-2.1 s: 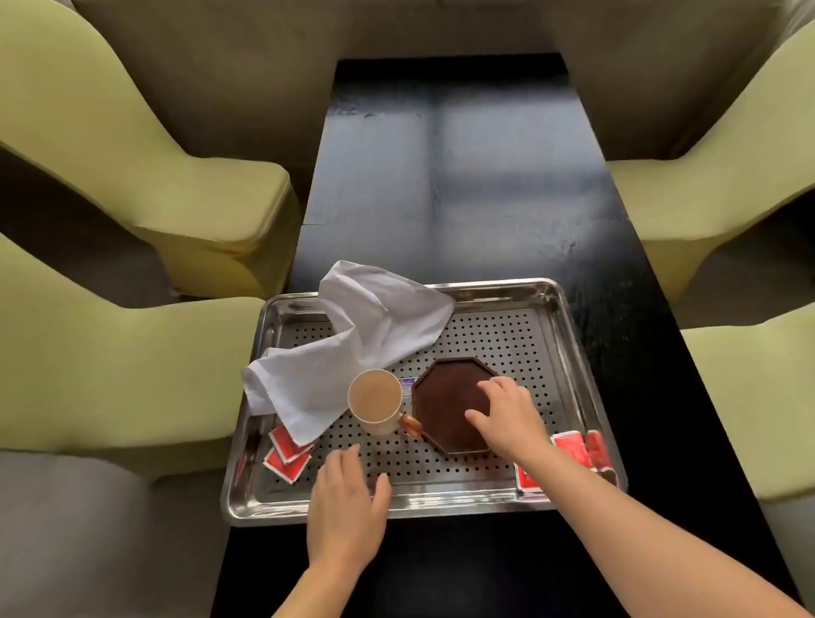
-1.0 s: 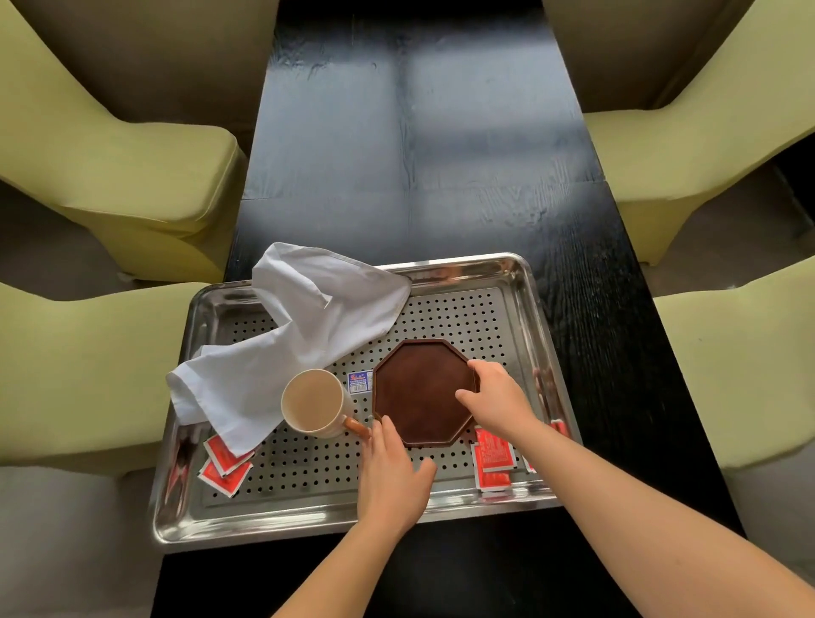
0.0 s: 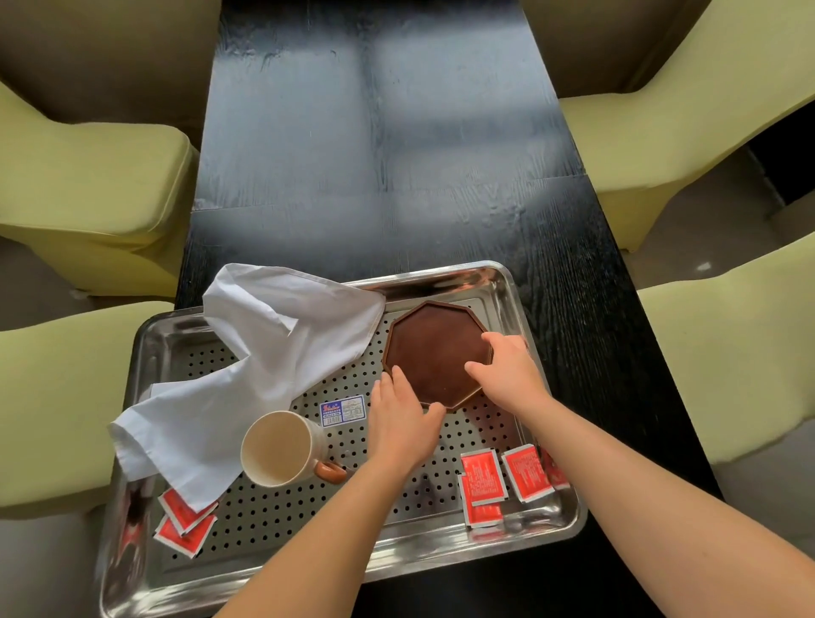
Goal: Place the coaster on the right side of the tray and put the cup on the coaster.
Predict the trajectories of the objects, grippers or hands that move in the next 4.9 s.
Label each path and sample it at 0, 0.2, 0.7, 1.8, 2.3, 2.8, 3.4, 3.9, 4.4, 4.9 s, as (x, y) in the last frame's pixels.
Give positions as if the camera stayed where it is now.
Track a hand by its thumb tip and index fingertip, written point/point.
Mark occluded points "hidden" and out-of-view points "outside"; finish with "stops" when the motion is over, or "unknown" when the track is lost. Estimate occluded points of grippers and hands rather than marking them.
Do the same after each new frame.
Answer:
cream cup with brown handle: (283, 450) (283, 450) (283, 450) (283, 450) (277, 453) (361, 384) (437, 337) stops
left hand: (432, 400)/(391, 363) (429, 395)/(392, 357) (427, 394)/(393, 353) (380, 549)/(364, 491) (282, 557)/(262, 525) (283, 548)/(264, 510) (289, 539)/(270, 502) (283, 539)/(264, 504) (212, 539)/(196, 515) (216, 468)/(200, 449)
right hand: (468, 361)/(485, 330) (470, 358)/(485, 328) (471, 360)/(484, 330) (380, 466)/(384, 442) (291, 500)/(309, 500) (381, 425)/(389, 446) (450, 368)/(453, 387) (448, 373)/(461, 370) (460, 467)/(461, 454) (411, 468)/(415, 452)

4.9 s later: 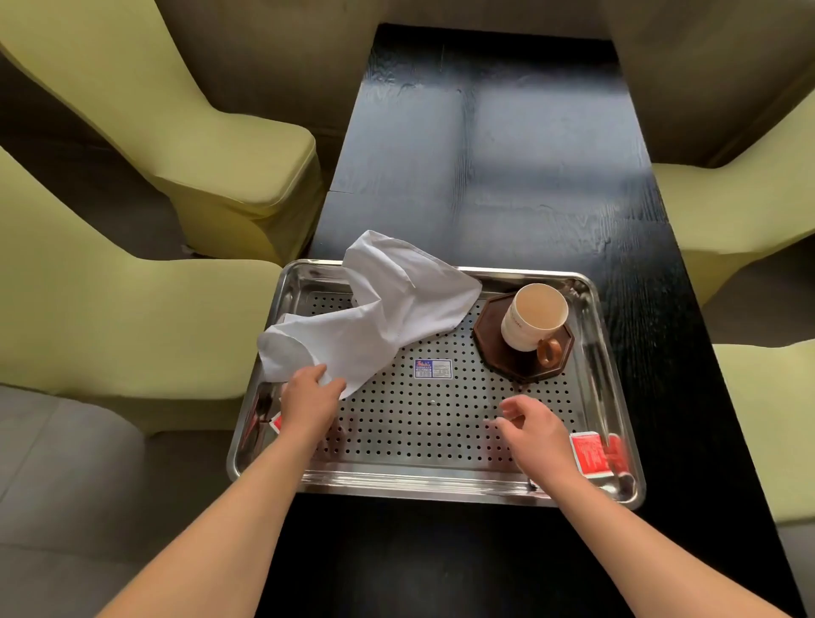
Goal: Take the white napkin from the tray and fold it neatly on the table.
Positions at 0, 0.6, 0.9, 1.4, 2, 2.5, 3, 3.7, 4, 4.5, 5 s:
white cloth napkin: (369, 316) (383, 351) (382, 380) (403, 391) (407, 399) (404, 454) (435, 461) (425, 531) (427, 541) stops
perforated steel tray: (436, 377) (436, 377) (436, 377) (436, 377) (436, 377) (436, 377) (436, 377) (436, 377) (436, 377) (439, 376) (447, 342)
left hand: (340, 379)/(324, 365) (376, 445)/(388, 432) (352, 499)/(385, 490) (369, 408)/(372, 418) (404, 427)/(395, 397) (399, 458)/(400, 425) (373, 511)/(390, 474) (344, 556)/(356, 507) (319, 487)/(314, 487) (329, 484)/(331, 485) (338, 437)/(342, 433)
right hand: (497, 418)/(500, 407) (411, 354)/(407, 372) (386, 372)/(403, 374) (415, 406)/(405, 403) (448, 426)/(449, 419) (442, 418)/(445, 397) (480, 515)/(479, 489) (517, 578)/(510, 557) (567, 517)/(573, 513) (555, 501)/(555, 492) (551, 462)/(555, 453)

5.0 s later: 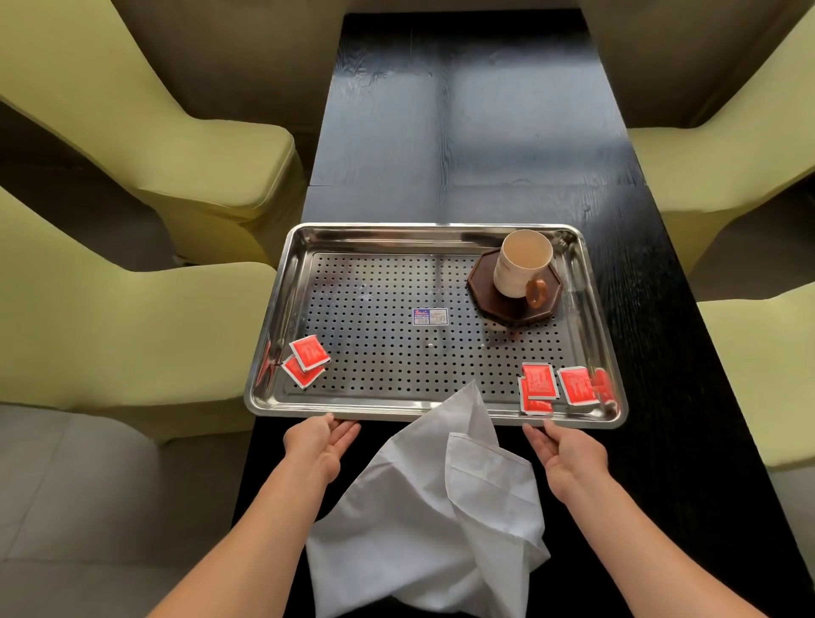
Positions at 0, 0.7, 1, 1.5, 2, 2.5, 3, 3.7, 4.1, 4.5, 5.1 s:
white cloth napkin: (433, 516) (433, 516) (433, 516) (433, 516) (426, 514) (470, 418) (432, 433) (439, 448) (446, 462) (454, 463) (463, 477)
perforated steel tray: (433, 320) (442, 273) stops
left hand: (336, 420)/(339, 417) (351, 362)/(354, 360) (354, 356)/(357, 355) (392, 389)/(384, 383) (397, 433)/(400, 440) (255, 383)/(259, 372) (312, 448)/(315, 465) (308, 484)/(319, 485) (312, 488)/(322, 498) (322, 513)/(326, 525) (343, 416)/(322, 426)
right hand: (542, 424)/(545, 416) (542, 363)/(544, 357) (543, 355)/(547, 350) (517, 394)/(520, 388) (515, 465)/(516, 472) (641, 387)/(644, 353) (573, 401)/(553, 422) (590, 417)/(578, 428) (586, 461)/(577, 471) (589, 497)/(579, 484) (579, 421)/(600, 409)

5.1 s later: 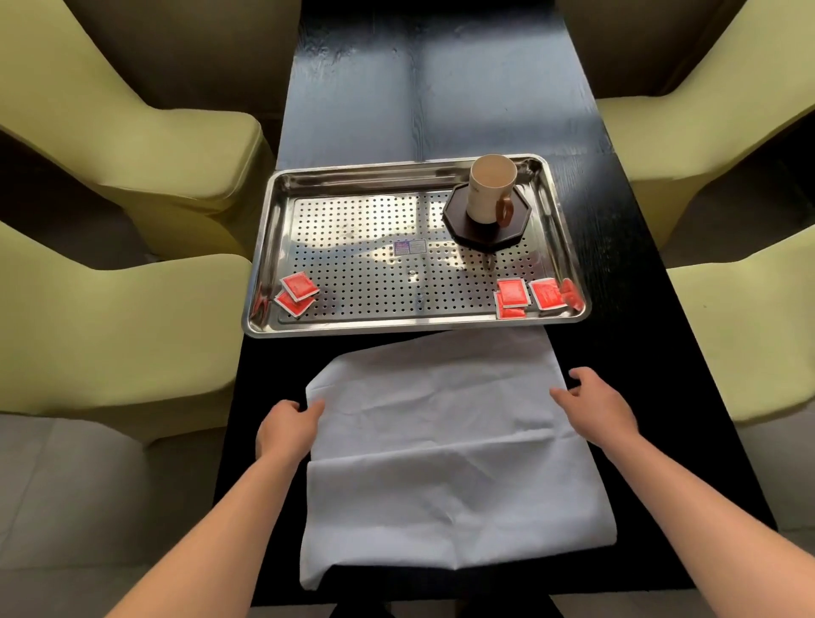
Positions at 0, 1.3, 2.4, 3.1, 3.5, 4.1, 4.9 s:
white cloth napkin: (448, 452) (416, 461) (424, 447) (425, 440) (425, 437) (416, 501) (413, 471)
left hand: (319, 398)/(299, 410) (290, 535)/(278, 522) (321, 566)/(295, 492) (270, 557)/(293, 505) (276, 522)/(286, 521) (238, 559)/(251, 554) (266, 457)/(273, 461)
right hand: (551, 387)/(572, 374) (542, 583)/(540, 569) (566, 501)/(581, 476) (573, 538)/(558, 506) (602, 495)/(587, 486) (625, 538)/(617, 524) (517, 381)/(522, 385)

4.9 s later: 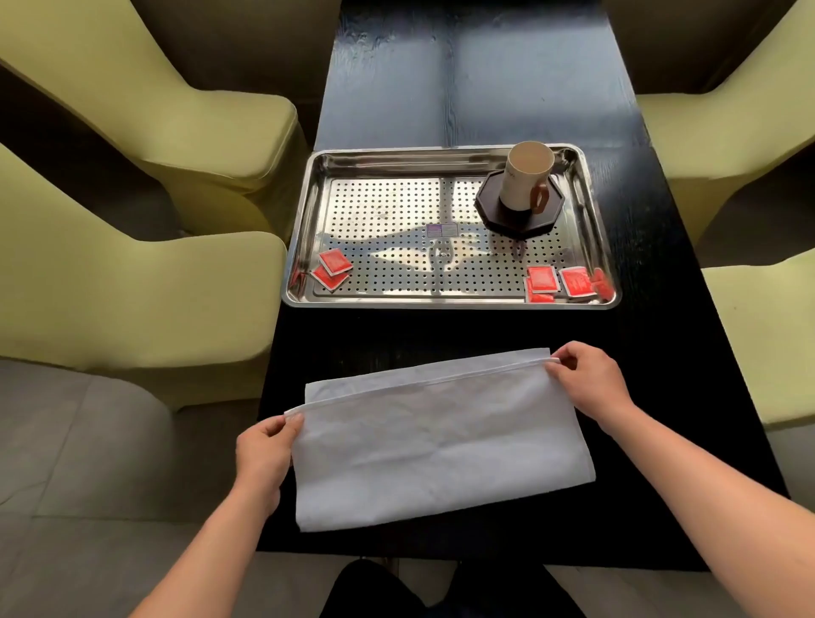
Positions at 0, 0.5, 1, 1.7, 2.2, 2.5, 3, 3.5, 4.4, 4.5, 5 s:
white cloth napkin: (439, 440) (438, 428) (441, 430) (433, 431) (427, 436) (424, 436) (424, 438) (438, 440) (459, 422) (470, 421) (496, 434)
left hand: (300, 416)/(307, 420) (305, 392)/(306, 398) (310, 416)/(294, 403) (320, 486)/(311, 512) (304, 513)/(290, 503) (299, 496)/(294, 501) (286, 492)/(287, 482) (327, 444)/(333, 441) (469, 479)/(471, 456) (499, 484)/(504, 466) (550, 499)/(563, 495)
right hand: (544, 362)/(549, 366) (536, 348)/(542, 354) (541, 354)/(552, 344) (537, 461)/(533, 452) (567, 469)/(568, 459) (567, 477)/(572, 476) (559, 476)/(560, 474) (418, 403)/(410, 384) (441, 362)/(453, 371) (461, 362)/(473, 373) (537, 379)/(544, 393)

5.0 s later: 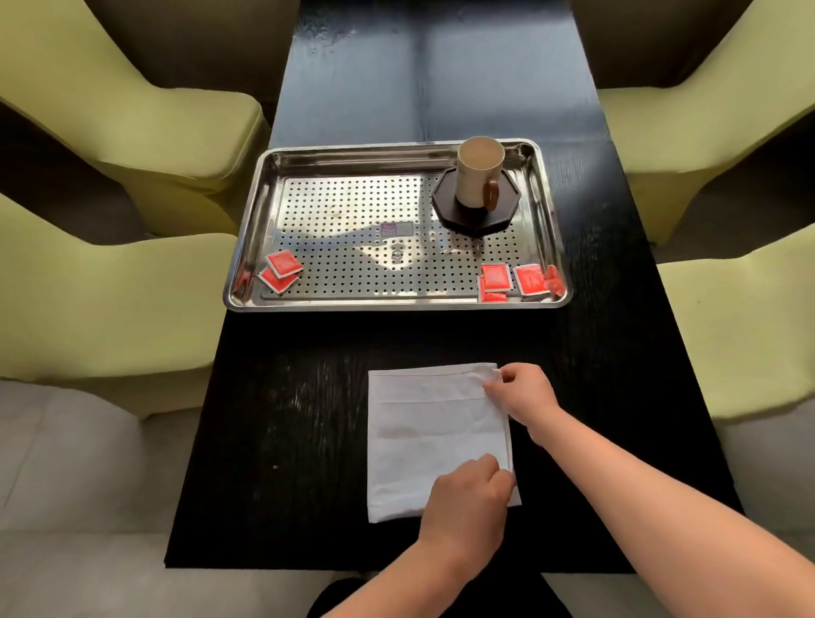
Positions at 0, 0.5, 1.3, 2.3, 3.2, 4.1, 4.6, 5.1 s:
white cloth napkin: (439, 440) (441, 437) (438, 438) (435, 443) (424, 464) (423, 429) (422, 427) (416, 426)
left hand: (487, 507)/(501, 502) (501, 527)/(510, 515) (410, 542)/(397, 505) (373, 505)/(362, 470) (346, 536)/(361, 497) (359, 437)/(360, 447) (404, 459)/(397, 409) (408, 458)/(397, 407)
right hand: (485, 381)/(491, 395) (488, 366)/(491, 370) (506, 494)/(507, 467) (506, 497)/(512, 509) (507, 517)/(498, 499) (482, 418)/(484, 395) (450, 453)/(445, 425) (413, 444)/(427, 392)

